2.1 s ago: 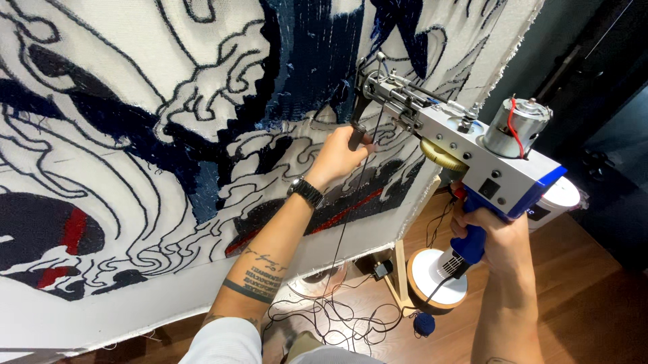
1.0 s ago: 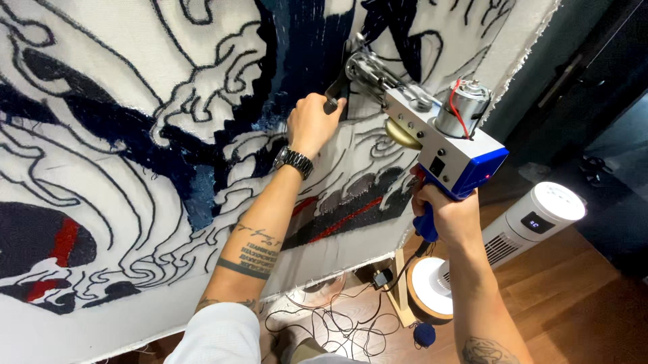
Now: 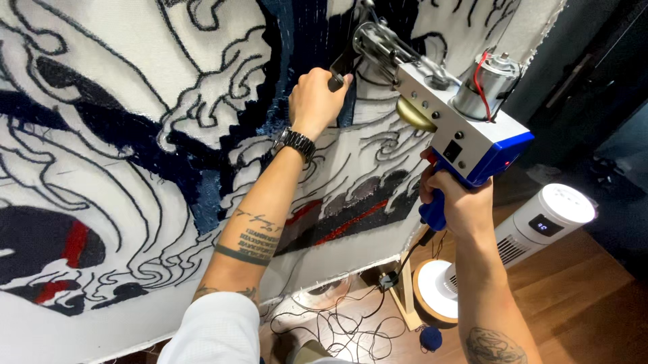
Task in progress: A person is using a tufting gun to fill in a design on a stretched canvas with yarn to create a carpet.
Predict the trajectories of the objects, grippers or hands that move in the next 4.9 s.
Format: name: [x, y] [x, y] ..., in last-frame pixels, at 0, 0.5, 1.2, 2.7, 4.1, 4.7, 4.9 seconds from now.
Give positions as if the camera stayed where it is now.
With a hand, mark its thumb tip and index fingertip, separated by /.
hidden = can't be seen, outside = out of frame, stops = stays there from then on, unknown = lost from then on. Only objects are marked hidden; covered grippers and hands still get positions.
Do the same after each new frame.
white and blue tufting gun: [453, 121] [465, 108] [477, 78] [511, 189] [456, 150] [454, 145] [458, 144]
left hand: [345, 76]/[333, 100] [355, 58]/[335, 85] [359, 31]/[337, 58] [391, 162]/[382, 168] [352, 134]/[350, 143] [349, 120]/[343, 136] [349, 114]/[344, 132]
right hand: [429, 178]/[426, 157] [441, 168]/[437, 149] [449, 141]/[452, 120] [500, 250]/[491, 214] [436, 205]/[433, 192] [433, 198]/[425, 180] [436, 198]/[430, 180]

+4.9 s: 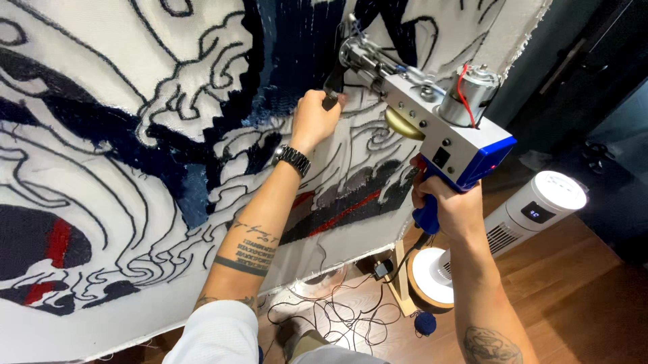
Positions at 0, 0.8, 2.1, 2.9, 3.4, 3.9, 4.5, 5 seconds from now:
white and blue tufting gun: [442, 129] [457, 106] [478, 64] [546, 133] [532, 175] [494, 176] [463, 155] [443, 144]
left hand: [336, 100]/[331, 119] [339, 72]/[338, 97] [355, 26]/[329, 50] [402, 80]/[400, 88] [396, 139]/[386, 144] [374, 157]/[370, 163] [370, 137]/[365, 140] [349, 113]/[342, 129]
right hand: [419, 184]/[413, 166] [430, 167]/[428, 149] [448, 132]/[450, 99] [513, 206]/[499, 172] [507, 241]/[506, 206] [476, 237]/[475, 203] [444, 214]/[441, 194] [422, 197]/[418, 178]

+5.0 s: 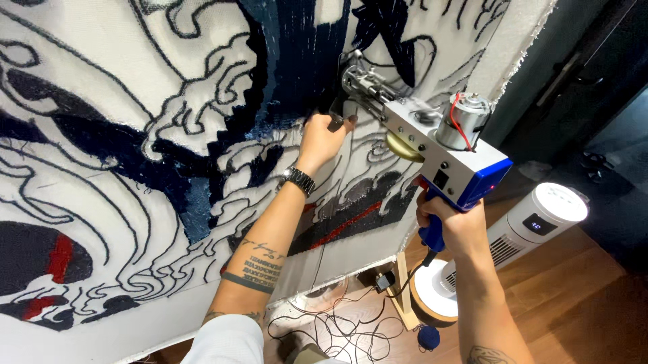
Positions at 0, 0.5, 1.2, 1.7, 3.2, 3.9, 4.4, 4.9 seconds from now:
white and blue tufting gun: [439, 154] [446, 140] [454, 126] [464, 113] [553, 169] [514, 130] [486, 104] [473, 98]
left hand: [348, 125]/[341, 141] [352, 107]/[339, 126] [351, 89]/[340, 112] [356, 72]/[344, 94] [415, 116]/[411, 124] [393, 107]/[384, 121] [378, 92]/[373, 97] [378, 74]/[370, 73]
right hand: [420, 205]/[415, 187] [424, 196]/[423, 176] [429, 185]/[426, 163] [437, 174]/[431, 151] [530, 236]/[511, 190] [498, 206]/[491, 164] [458, 169]/[458, 149] [448, 163]/[436, 135]

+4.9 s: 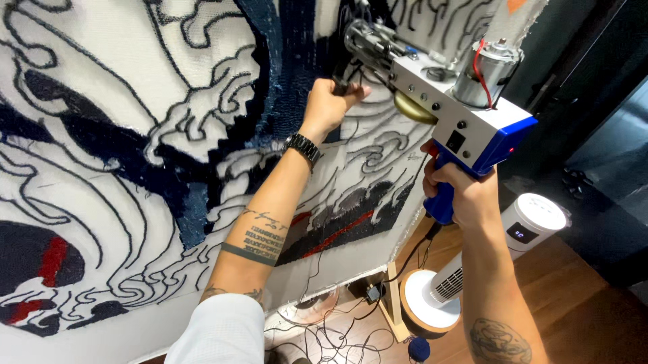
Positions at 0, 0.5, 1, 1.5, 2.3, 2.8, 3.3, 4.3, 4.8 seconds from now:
white and blue tufting gun: [454, 113] [506, 164] [517, 198] [476, 195] [446, 177] [450, 172] [456, 172] [432, 163] [437, 160]
left hand: [367, 90]/[360, 89] [392, 118]/[386, 128] [400, 154]/[395, 162] [375, 171]/[369, 173] [360, 160]/[358, 160] [357, 163]/[354, 164] [365, 154]/[354, 167] [349, 139]/[344, 152] [346, 128]/[341, 145]
right hand: [431, 172]/[421, 146] [493, 228]/[486, 197] [503, 263]/[492, 228] [471, 257]/[461, 217] [432, 232]/[426, 207] [442, 226]/[436, 199] [447, 223]/[443, 195] [416, 213]/[409, 188] [422, 214]/[420, 192]

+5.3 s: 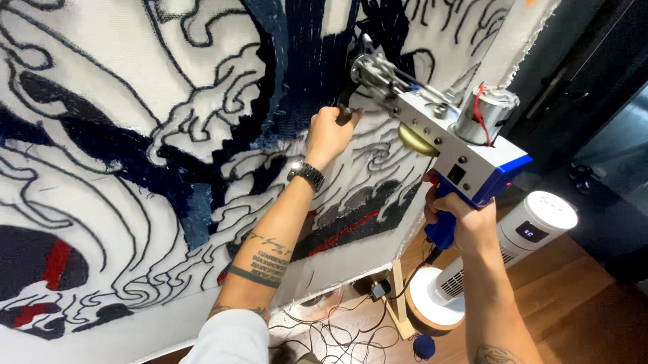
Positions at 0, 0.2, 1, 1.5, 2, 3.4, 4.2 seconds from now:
white and blue tufting gun: [455, 148] [457, 144] [467, 128] [474, 137] [523, 185] [449, 158] [451, 147]
left hand: [355, 113]/[349, 132] [356, 109]/[351, 126] [364, 85]/[351, 109] [380, 108]/[375, 113] [398, 137]/[387, 144] [362, 132]/[359, 140] [364, 118]/[355, 132]
right hand: [434, 203]/[432, 181] [436, 199]/[432, 174] [444, 183]/[447, 155] [456, 191]/[449, 163] [509, 248]/[499, 220] [433, 209]/[428, 192] [431, 201]/[433, 179]

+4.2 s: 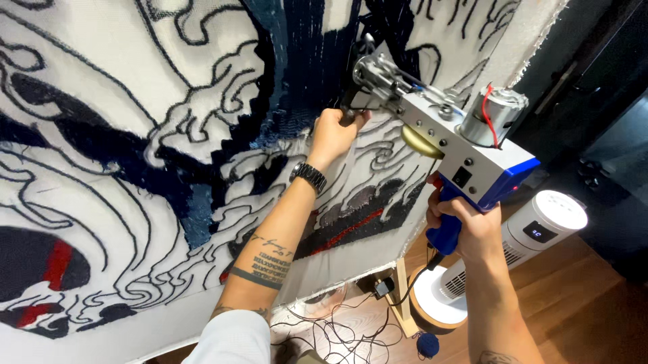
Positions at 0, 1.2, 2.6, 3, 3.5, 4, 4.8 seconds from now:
white and blue tufting gun: [458, 149] [474, 122] [506, 196] [487, 180] [456, 161] [453, 157] [463, 140]
left hand: [367, 117]/[358, 132] [369, 86]/[360, 104] [391, 168]/[387, 164] [388, 164]/[379, 161] [373, 136]/[365, 133] [371, 123]/[364, 130] [368, 102]/[362, 115]
right hand: [436, 205]/[439, 182] [449, 181]/[453, 155] [498, 261]/[484, 237] [472, 242]/[466, 221] [441, 217]/[436, 200] [430, 204]/[428, 189] [437, 192]/[443, 173]

